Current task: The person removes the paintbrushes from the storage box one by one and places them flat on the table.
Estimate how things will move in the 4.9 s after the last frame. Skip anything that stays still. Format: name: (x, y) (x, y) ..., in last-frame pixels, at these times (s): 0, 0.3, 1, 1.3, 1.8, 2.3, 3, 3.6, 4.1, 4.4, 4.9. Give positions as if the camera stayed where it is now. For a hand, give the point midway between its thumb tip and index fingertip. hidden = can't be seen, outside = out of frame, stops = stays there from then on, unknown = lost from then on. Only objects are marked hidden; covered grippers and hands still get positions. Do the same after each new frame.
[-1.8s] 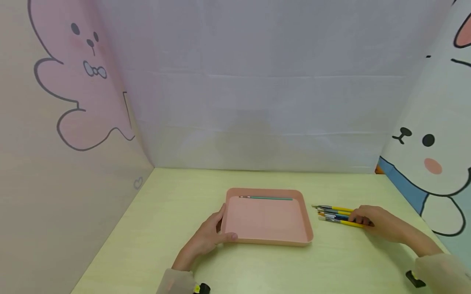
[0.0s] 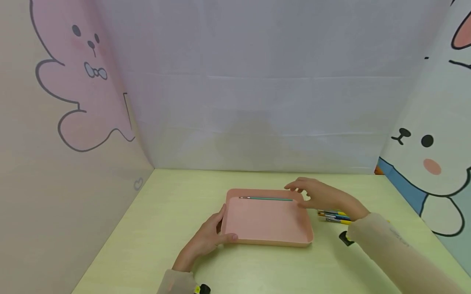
thin teal paintbrush: (266, 198) (266, 198) (263, 198) (261, 199) (262, 202) (264, 205) (265, 208) (265, 210) (265, 211) (268, 212) (282, 200)
right hand: (290, 197) (274, 199) (264, 207) (262, 207) (263, 207) (264, 210) (266, 210) (267, 210) (267, 210) (269, 210) (288, 199)

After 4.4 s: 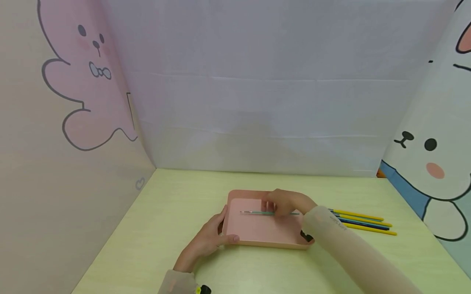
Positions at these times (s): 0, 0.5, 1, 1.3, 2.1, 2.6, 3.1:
thin teal paintbrush: (269, 213) (283, 201) (319, 203) (337, 210) (350, 224) (351, 228) (351, 229)
right hand: (270, 211) (289, 201) (323, 205) (335, 211) (357, 227) (359, 231) (357, 231)

